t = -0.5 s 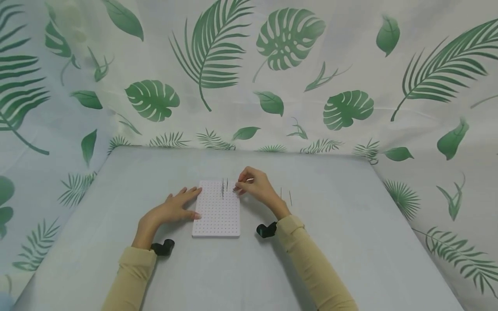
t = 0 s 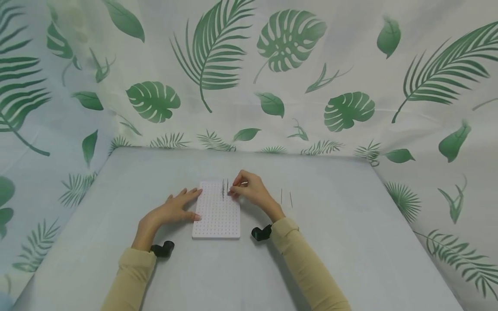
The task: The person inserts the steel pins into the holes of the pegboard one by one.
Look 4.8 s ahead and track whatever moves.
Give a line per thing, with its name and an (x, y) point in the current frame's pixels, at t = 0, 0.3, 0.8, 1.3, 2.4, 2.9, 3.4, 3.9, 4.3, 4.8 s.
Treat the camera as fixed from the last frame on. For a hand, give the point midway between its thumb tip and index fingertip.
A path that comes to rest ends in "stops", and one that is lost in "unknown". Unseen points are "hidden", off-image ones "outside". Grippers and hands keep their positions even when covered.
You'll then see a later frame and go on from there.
right hand: (242, 187) (241, 187) (239, 189) (238, 190) (253, 191) (267, 190) (283, 190) (291, 193) stops

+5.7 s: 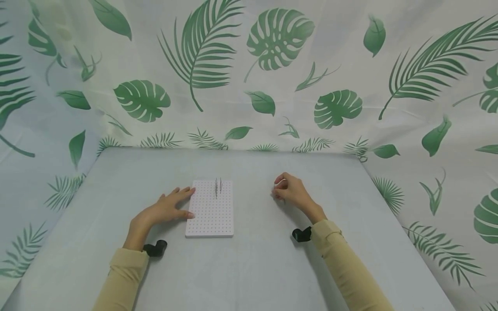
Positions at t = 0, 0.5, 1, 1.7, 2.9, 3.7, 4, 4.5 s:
thin steel pin: (273, 190) (270, 191) (264, 190) (254, 189) (237, 189) (224, 189) stops
right hand: (283, 188) (279, 188) (274, 188) (264, 187) (247, 185) (235, 188) (233, 189) (231, 190)

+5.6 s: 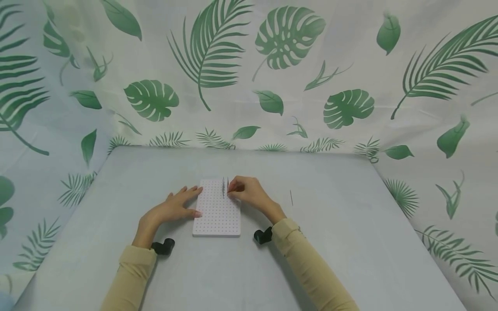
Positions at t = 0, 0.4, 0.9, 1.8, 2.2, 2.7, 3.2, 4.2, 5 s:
right hand: (238, 192) (246, 191) (264, 187) (294, 188) (301, 190) (299, 197) (299, 197) (302, 192) (299, 191)

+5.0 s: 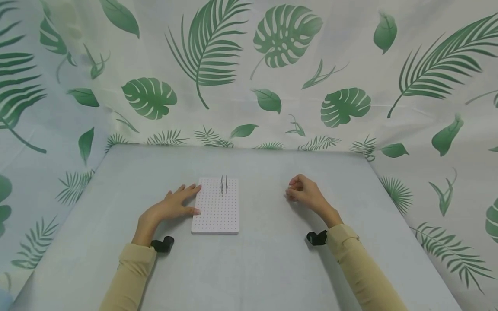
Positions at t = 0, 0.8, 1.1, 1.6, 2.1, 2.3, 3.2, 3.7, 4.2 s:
thin steel pin: (286, 193) (277, 191) (272, 191) (265, 192) (254, 191) (251, 191) (237, 191) (229, 191) (227, 192)
right hand: (297, 189) (287, 189) (282, 188) (274, 188) (265, 187) (262, 186) (248, 187) (242, 190) (238, 192)

